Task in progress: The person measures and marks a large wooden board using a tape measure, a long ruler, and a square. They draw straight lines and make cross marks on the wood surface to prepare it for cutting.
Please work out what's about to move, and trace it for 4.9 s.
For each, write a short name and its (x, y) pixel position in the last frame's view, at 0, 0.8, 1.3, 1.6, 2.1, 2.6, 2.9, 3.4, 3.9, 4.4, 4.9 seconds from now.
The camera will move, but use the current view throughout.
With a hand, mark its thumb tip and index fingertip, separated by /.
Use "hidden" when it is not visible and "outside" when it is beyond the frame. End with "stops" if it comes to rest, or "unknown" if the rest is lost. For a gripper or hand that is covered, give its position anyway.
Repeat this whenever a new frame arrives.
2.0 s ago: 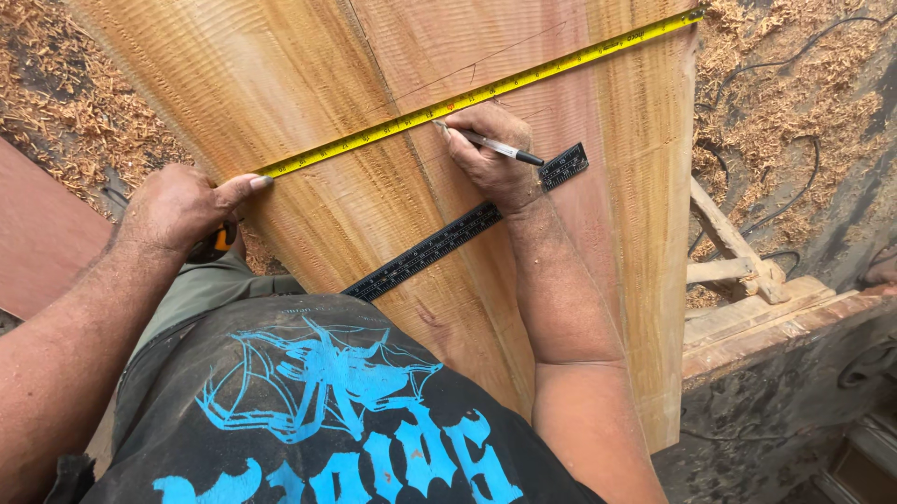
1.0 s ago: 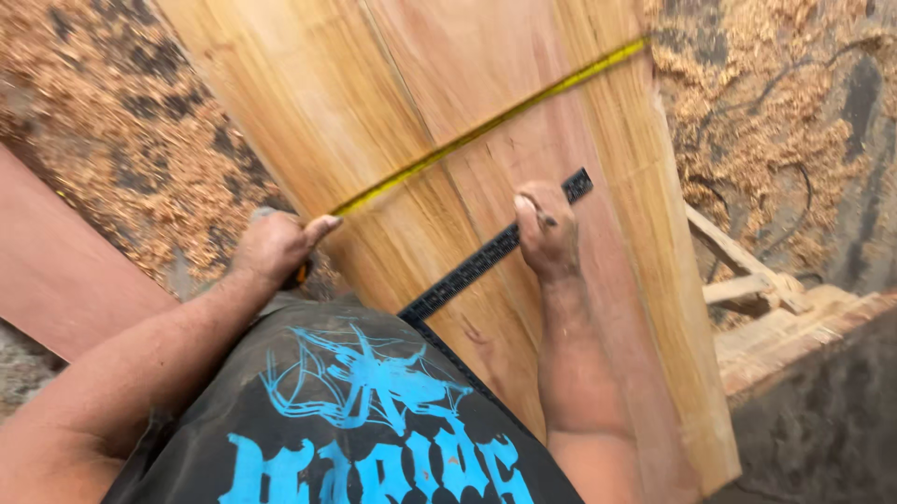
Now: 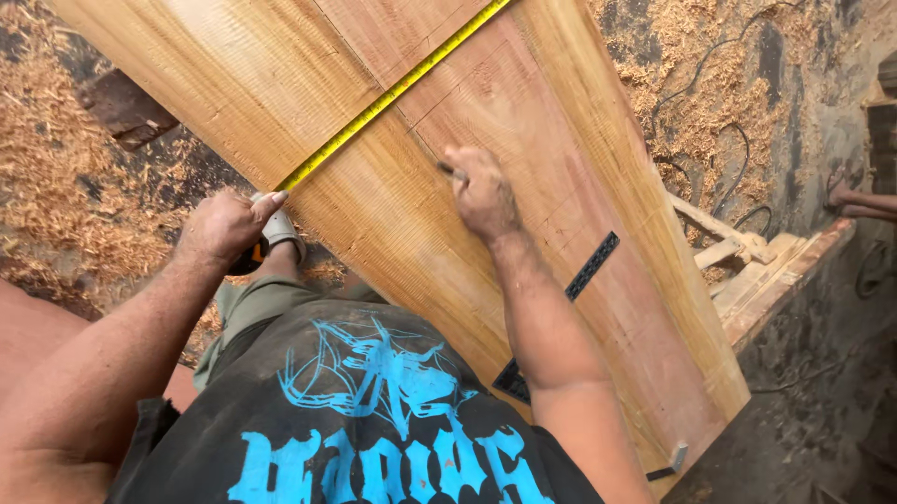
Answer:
yellow tape measure: (367, 115) (374, 112) (376, 119) (376, 121) (374, 125) (378, 129) (381, 129) (377, 131) (386, 123) (388, 125) (396, 118)
pen with black cap: (450, 171) (450, 93) (453, 93) (452, 96) (532, 64) (489, 67) (490, 68) (487, 71) (487, 83) (472, 107) (453, 117)
left hand: (301, 183)/(265, 220) (292, 184)/(265, 222) (306, 194)/(284, 242) (310, 192)/(288, 240) (302, 201)/(279, 248) (301, 203)/(282, 250) (297, 205)/(278, 254) (297, 206)/(276, 253) (303, 200)/(284, 247) (298, 210)/(277, 256) (311, 197)/(288, 247)
right hand: (457, 161)/(444, 142) (466, 86)/(442, 51) (471, 94)/(446, 56) (468, 92)/(448, 58) (508, 50)/(490, 75) (460, 74)/(458, 75) (459, 76)/(457, 77) (456, 75)/(456, 77) (459, 77)/(463, 82) (435, 103)/(437, 104) (416, 116)/(418, 111)

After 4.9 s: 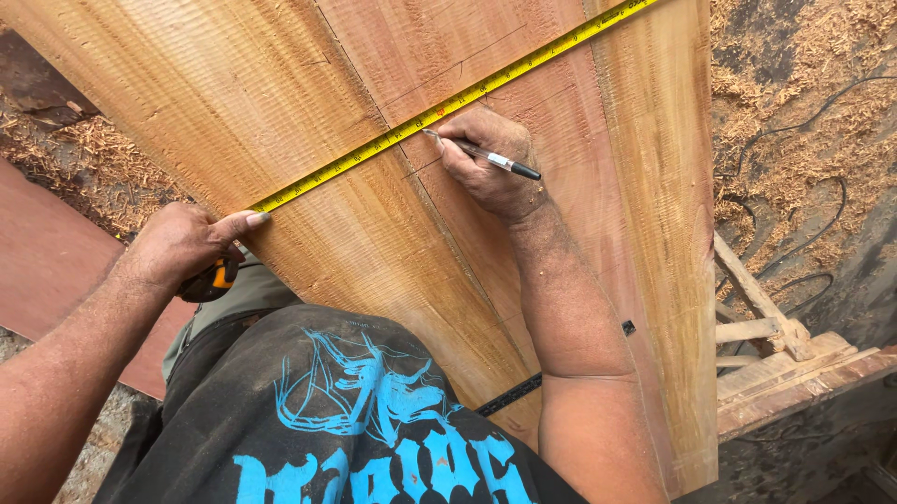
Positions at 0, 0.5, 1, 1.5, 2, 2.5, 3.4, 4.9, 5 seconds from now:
yellow tape measure: (418, 123) (414, 120) (363, 125) (370, 232) (477, 368) hidden hidden hidden hidden
pen with black cap: (484, 154) (483, 155) (421, 296) (393, 397) (412, 472) (414, 486) outside outside outside
left hand: (285, 208)/(251, 254) (285, 206)/(252, 250) (286, 193)/(251, 229) (294, 278)/(310, 280) (351, 408)/(374, 356) (371, 327)/(402, 272) (466, 448)/(510, 442) unknown
right hand: (437, 141)/(441, 134) (446, 137)/(445, 135) (379, 258)/(379, 253) (367, 380)/(372, 364) (397, 466)/(397, 456) (409, 476)/(407, 465) outside/(435, 501) outside outside

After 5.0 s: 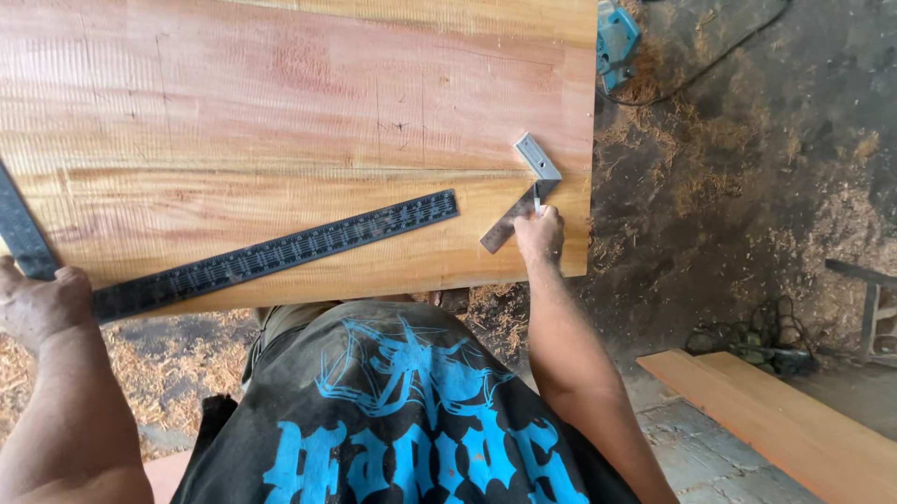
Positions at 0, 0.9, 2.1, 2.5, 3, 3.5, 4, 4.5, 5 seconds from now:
pen with black cap: (537, 199) (513, 242) hidden hidden (504, 248) (627, 278) (647, 190) (620, 154) (596, 123)
large black framing square: hidden (283, 255) (270, 276) (199, 161) (356, 247) (441, 271) (399, 124) (439, 53) (478, 138)
small silver try square: (538, 193) (518, 229) (515, 254) (339, 215) (294, 221) stops
right hand: (515, 209)/(538, 203) (493, 244)/(518, 232) (502, 290)/(528, 264) (375, 251)/(375, 204) (489, 252)/(511, 211) (621, 248)/(629, 242) (620, 180)/(629, 182) outside (577, 146)/(570, 152)

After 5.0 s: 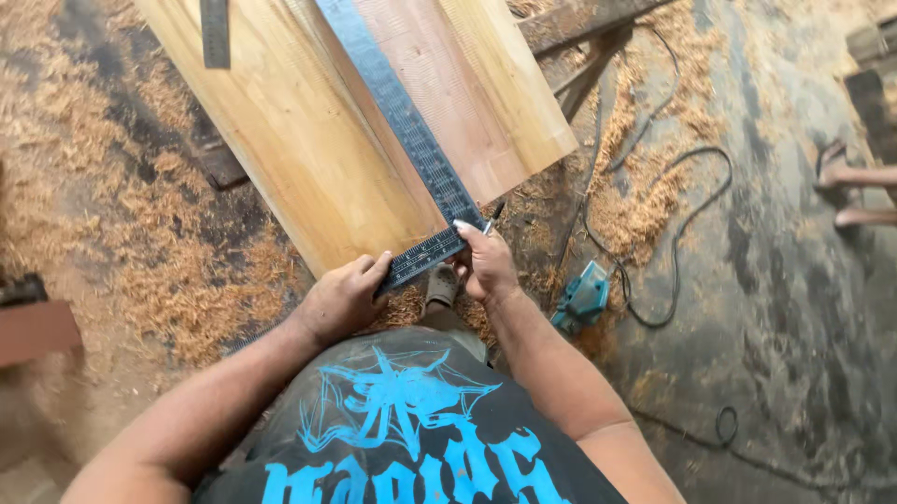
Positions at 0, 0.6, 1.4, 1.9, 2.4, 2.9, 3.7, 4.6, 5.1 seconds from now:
pen with black cap: (489, 224) (488, 209) (490, 214) (490, 214) (494, 212) (496, 213) (486, 209) (525, 162) outside
large black framing square: (413, 140) (434, 175) (423, 154) (422, 154) (437, 171) (448, 182) (417, 146) (419, 143) (415, 133)
left hand: (391, 297)/(391, 254) (409, 296)/(422, 231) (410, 296)/(425, 237) (411, 291)/(428, 234) (411, 288)/(428, 228) (385, 305)/(358, 237) (420, 279)/(445, 220) (429, 278)/(453, 227) (438, 273)/(459, 221)
right hand: (459, 218)/(453, 223) (461, 214)/(459, 221) (465, 218)/(462, 225) (464, 217)/(462, 225) (468, 221)/(464, 231) (472, 218)/(470, 226) (459, 211)/(457, 221) (514, 150)/(508, 179) outside

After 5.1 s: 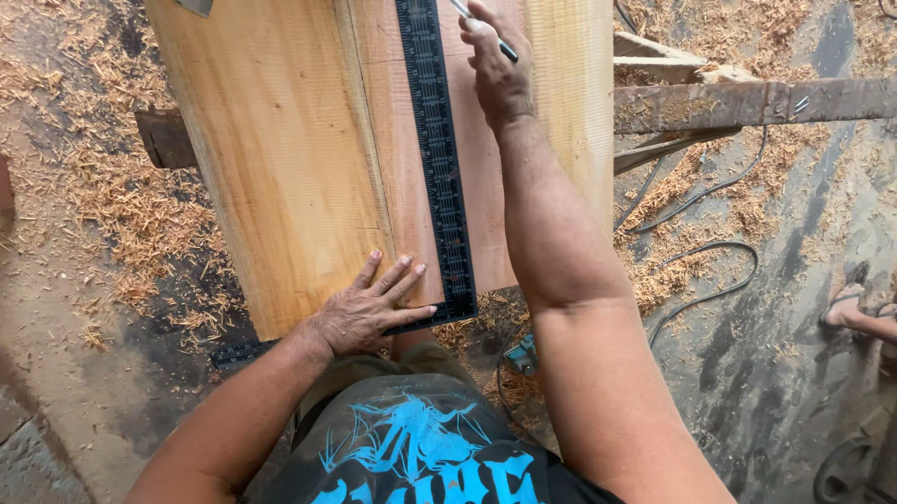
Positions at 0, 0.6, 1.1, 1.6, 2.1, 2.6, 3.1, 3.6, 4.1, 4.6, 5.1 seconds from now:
pen with black cap: (484, 28) (487, 111) (483, 69) (478, 24) (509, 183) (491, 256) (475, 326) (459, 391) (345, 260) (283, 153) (235, 107)
large black framing square: (439, 175) (448, 201) (446, 194) (445, 176) (447, 181) (447, 187) (493, 202) (471, 281) (385, 126) outside outside
left hand: (400, 344)/(445, 305) (388, 354)/(438, 307) (389, 343)/(436, 305) (396, 343)/(444, 305) (405, 336)/(451, 302) (397, 320)/(443, 294) outside outside outside outside outside
right hand: outside (459, 87)/(452, 78) (511, 314)/(502, 304) outside (473, 169)/(465, 159) (485, 292)/(461, 284) (527, 314)/(513, 308) (495, 362)/(479, 341) (374, 211)/(365, 198) (316, 86)/(309, 79) (289, 51)/(283, 42)

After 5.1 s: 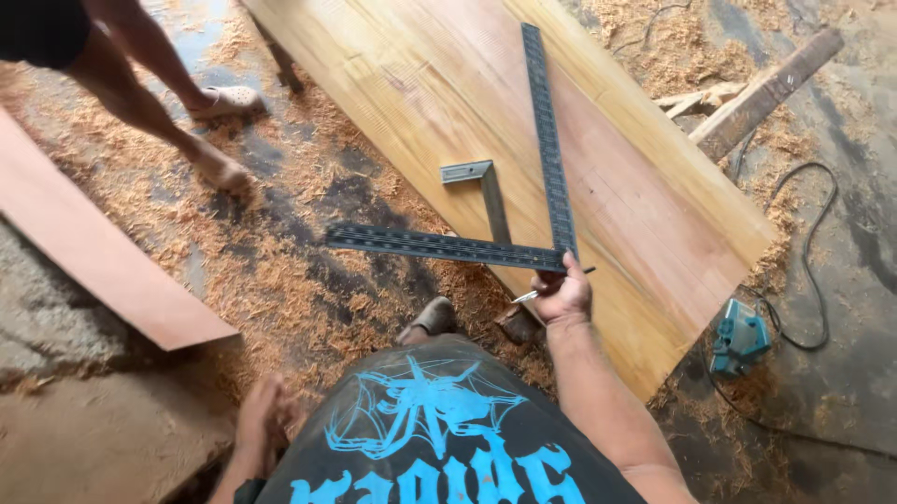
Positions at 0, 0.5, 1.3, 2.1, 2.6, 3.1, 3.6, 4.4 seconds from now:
pen with black cap: (552, 286) (488, 194) hidden (521, 218) (498, 282) (495, 291) (513, 281) (577, 344)
large black framing square: (552, 175) (516, 115) (505, 84) (546, 145) (542, 195) (543, 196) (565, 189) (615, 142)
small silver try square: (489, 183) (489, 183) (491, 193) (447, 111) (447, 96) (430, 72) stops
left hand: (282, 356)/(287, 366) (384, 211)/(383, 173) (367, 94)/(383, 82) (394, 166)/(411, 157) (445, 141)/(477, 131) (426, 194)/(462, 171) (432, 182)/(466, 185) outside
right hand: (569, 242)/(560, 241) (507, 145)/(491, 154) (485, 230)/(507, 234) (511, 188)/(510, 184) (497, 252)/(493, 252) (496, 260)/(488, 262) (544, 259)/(529, 250) (578, 321)/(552, 319)

